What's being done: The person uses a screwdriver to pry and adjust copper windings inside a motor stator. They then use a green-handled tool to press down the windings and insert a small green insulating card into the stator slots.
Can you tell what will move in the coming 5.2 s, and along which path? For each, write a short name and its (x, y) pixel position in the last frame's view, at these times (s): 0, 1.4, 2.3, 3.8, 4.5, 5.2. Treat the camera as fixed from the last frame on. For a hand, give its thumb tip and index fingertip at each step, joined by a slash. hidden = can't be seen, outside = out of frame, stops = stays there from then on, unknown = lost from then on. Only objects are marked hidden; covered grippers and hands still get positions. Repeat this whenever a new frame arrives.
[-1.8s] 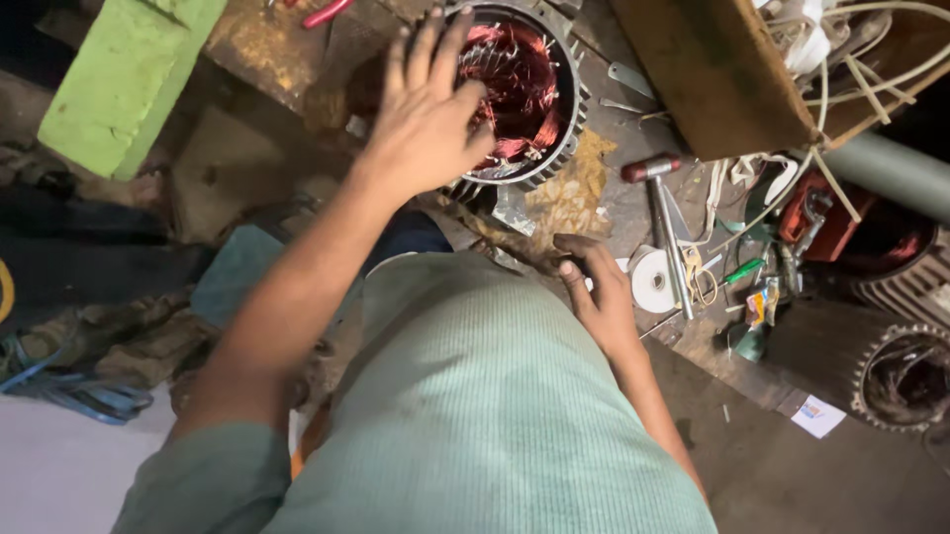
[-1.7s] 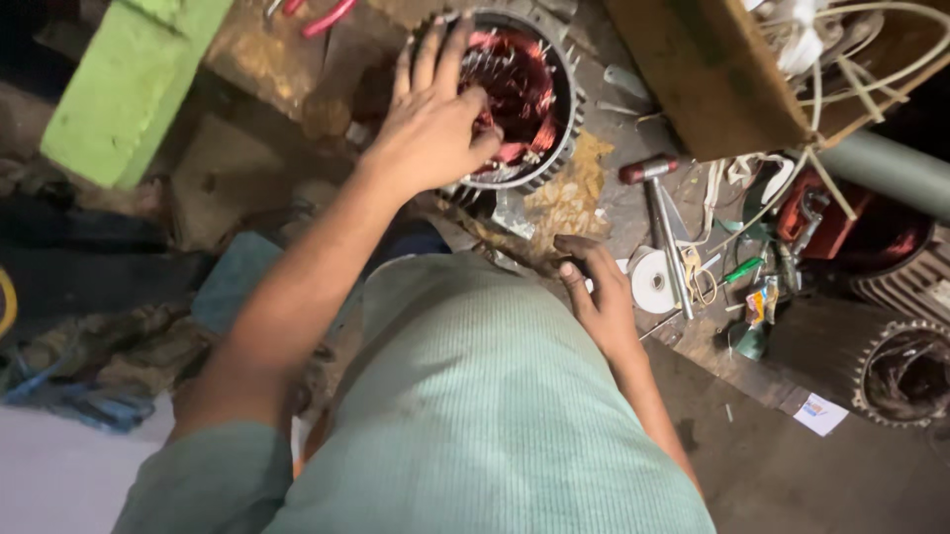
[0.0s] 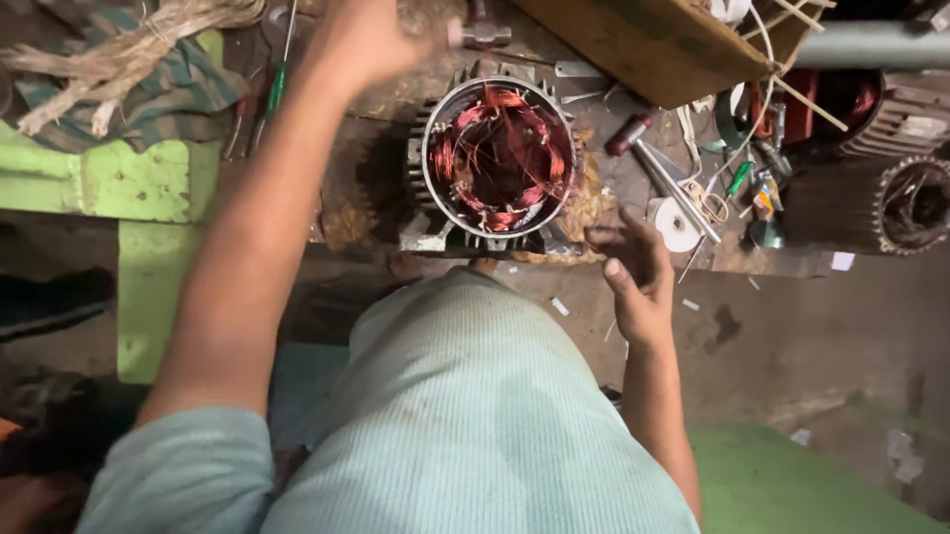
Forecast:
left hand: (467, 63)/outside (551, 120)/(531, 6) unknown
right hand: (598, 262)/(612, 215) (615, 151)/(566, 69) (577, 98)/outside outside (683, 89)/(708, 59) (672, 117)/(703, 94)

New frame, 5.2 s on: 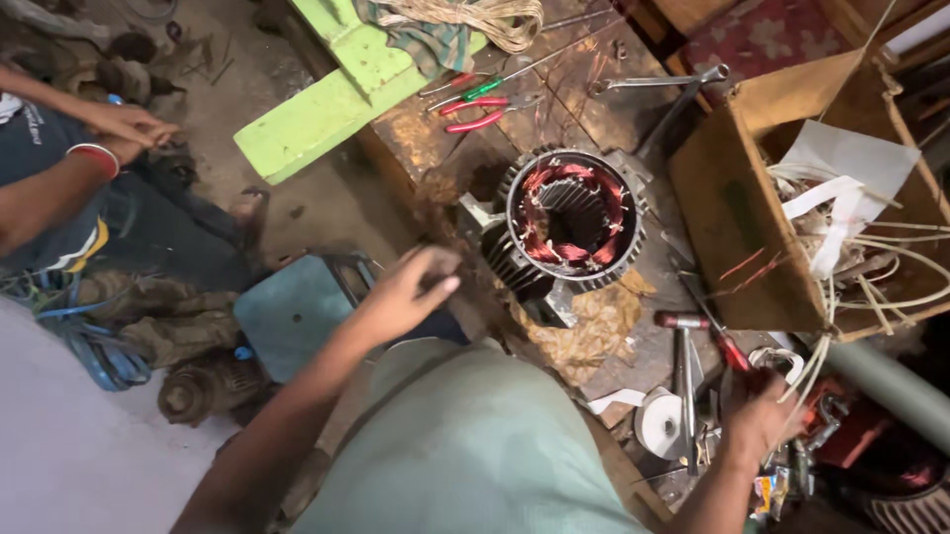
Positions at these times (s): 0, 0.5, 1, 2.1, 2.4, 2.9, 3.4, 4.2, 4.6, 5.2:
long red-handled screwdriver: (723, 341) (774, 427) (731, 528) (529, 355) (546, 375) (581, 340) (555, 379) (572, 371) (526, 382) (564, 358)
left hand: (457, 285)/(453, 258) (616, 252)/(631, 203) (560, 174)/(573, 136) (511, 300)/(553, 243) (514, 303)/(555, 242) (515, 301)/(557, 238) (513, 299)/(556, 242) (538, 264)/(543, 258) (537, 260)/(546, 256) (536, 256)/(546, 255)
right hand: (732, 365)/(772, 369) (812, 484)/(849, 490) outside (546, 503)/(521, 411) (563, 524)/(570, 433) (615, 481)/(589, 370) outside/(564, 437) outside/(607, 415) outside/(523, 456) outside/(562, 414)

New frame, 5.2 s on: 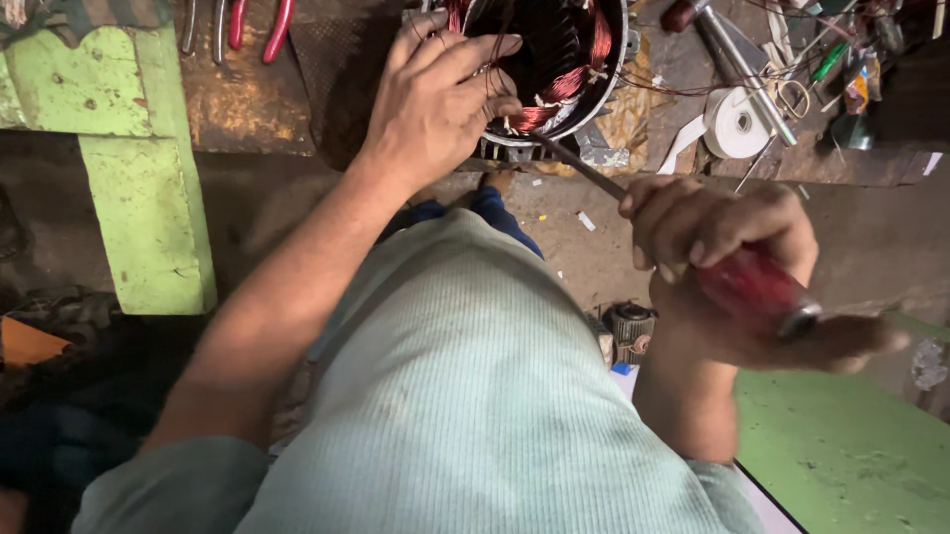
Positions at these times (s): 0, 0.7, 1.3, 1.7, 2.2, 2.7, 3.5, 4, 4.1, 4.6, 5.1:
long red-handled screwdriver: (653, 215) (675, 175) (682, 153) (693, 130) (703, 183) (679, 161) (688, 174) (673, 172) (674, 170) (681, 113) (676, 136)
left hand: (495, 100)/(504, 89) (516, 106)/(505, 91) (518, 121)/(501, 113) (521, 129)/(515, 118) (522, 129)/(516, 108) (508, 123)/(499, 103) (500, 120)/(494, 101) (497, 122)/(488, 99) (504, 123)/(493, 101) (504, 121)/(498, 102) (504, 122)/(503, 109)
right hand: (881, 357)/(705, 276) outside/(754, 213) (947, 191)/(785, 153) (949, 123)/(791, 116) (943, 251)/(822, 212) (926, 200)/(775, 174) (916, 223)/(804, 186) (896, 228)/(779, 191) (893, 221)/(778, 189) (947, 83)/(787, 103) (910, 146)/(782, 143)

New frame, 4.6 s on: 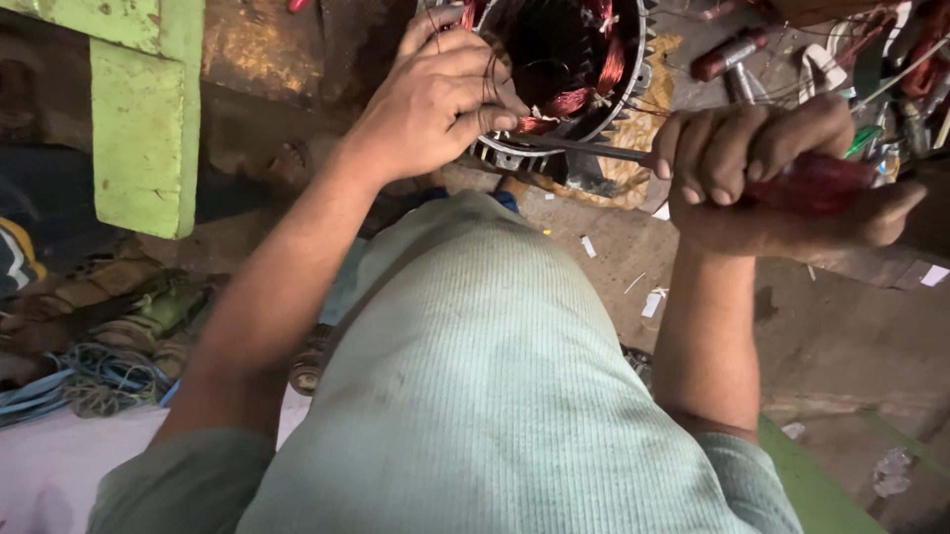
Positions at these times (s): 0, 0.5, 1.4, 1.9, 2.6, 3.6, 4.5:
long red-handled screwdriver: (675, 160) (672, 181) (903, 182) (873, 61) (852, 67) (840, 42) (815, 50)
left hand: (509, 127)/(510, 107) (509, 129)/(511, 116) (476, 143)/(438, 140) (597, 123)/(547, 72) (592, 134)/(562, 80) (583, 129)/(563, 84) (580, 133)/(560, 84)
right hand: (931, 192)/(777, 175) (892, 247)/(770, 214) outside outside outside outside/(926, 58) outside/(942, 38)

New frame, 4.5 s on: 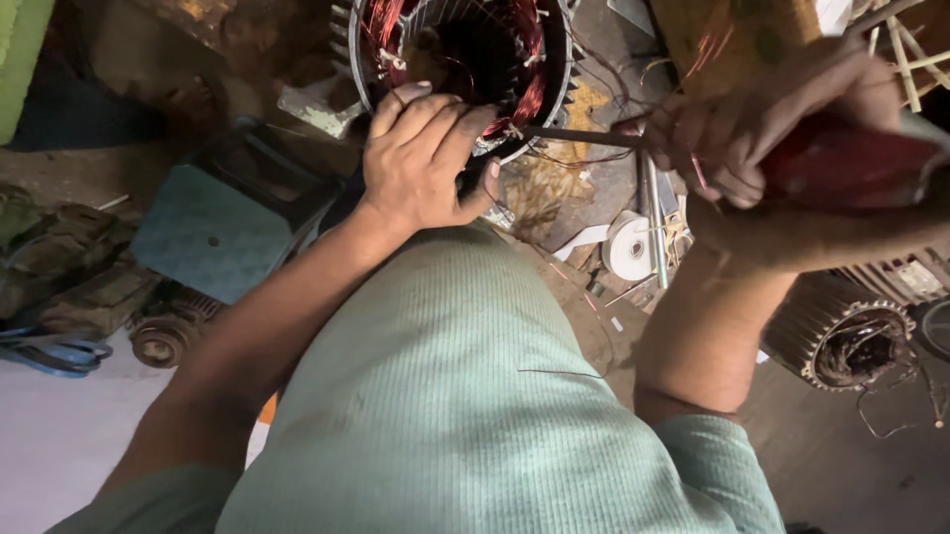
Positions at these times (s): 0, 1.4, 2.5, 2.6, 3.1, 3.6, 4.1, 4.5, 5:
long red-handled screwdriver: (698, 148) hidden (637, 67) (630, 54) (508, 146) (878, 229) (864, 161) (826, 16) (711, 47)
left hand: (494, 162)/(484, 108) (524, 172)/(511, 102) (529, 171)/(516, 98) (531, 171)/(517, 98) (517, 179)/(515, 134) (455, 158)/(450, 125) (526, 8)/outside (437, 171)/(490, 136) (502, 61)/outside

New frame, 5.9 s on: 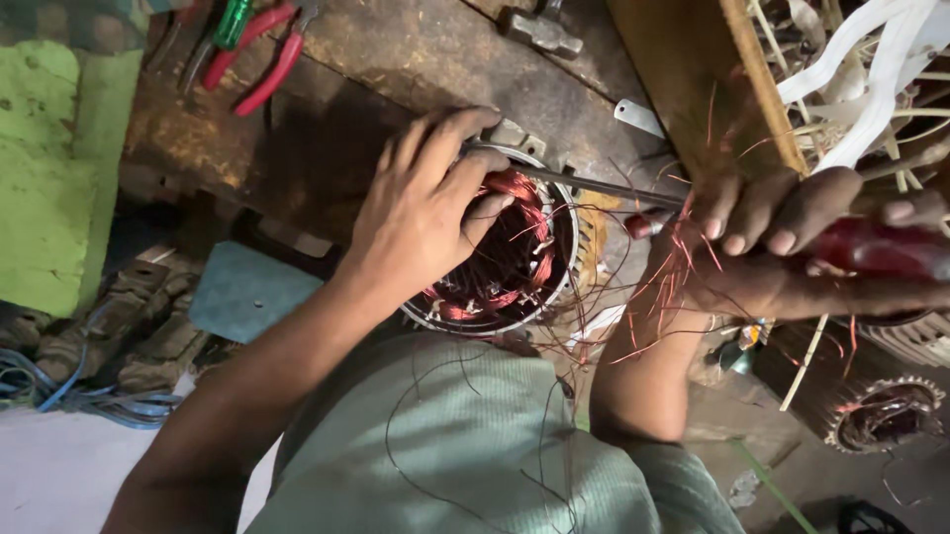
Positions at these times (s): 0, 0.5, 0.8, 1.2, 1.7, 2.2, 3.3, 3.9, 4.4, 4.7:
long red-handled screwdriver: (698, 208) (641, 308) (667, 277) (608, 327) (692, 315) (627, 281) hidden (460, 376) (298, 431) (213, 375)
left hand: (504, 201)/(492, 164) (499, 198)/(500, 161) (495, 198)/(497, 160) (492, 194)/(498, 156) (501, 182)/(484, 144) (499, 169)/(488, 132) (406, 251)/(374, 194) (432, 282)/(386, 181) (425, 304)/(385, 193) (421, 268)/(402, 197)
right hand: (888, 333)/(873, 243) (724, 421)/(683, 362) (779, 394)/(705, 339) (622, 438)/(624, 359) (708, 320)/(696, 278) (661, 318)/(654, 279) unknown

